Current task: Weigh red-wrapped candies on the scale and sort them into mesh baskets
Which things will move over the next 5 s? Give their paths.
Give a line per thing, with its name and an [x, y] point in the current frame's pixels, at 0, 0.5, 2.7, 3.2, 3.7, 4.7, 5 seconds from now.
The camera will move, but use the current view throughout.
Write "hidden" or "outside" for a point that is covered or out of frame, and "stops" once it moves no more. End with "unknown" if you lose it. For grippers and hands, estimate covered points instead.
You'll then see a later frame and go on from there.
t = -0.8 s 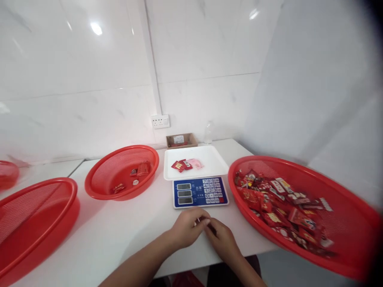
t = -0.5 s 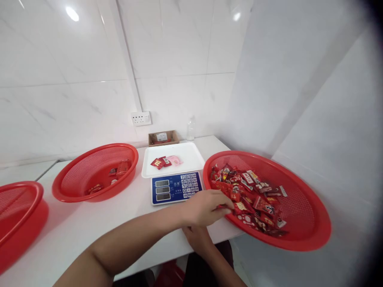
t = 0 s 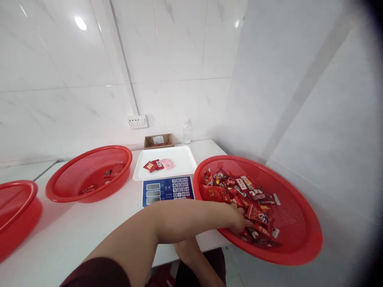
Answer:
dark red wrapped candy: hidden hidden hidden hidden hidden [158, 226] [135, 178]

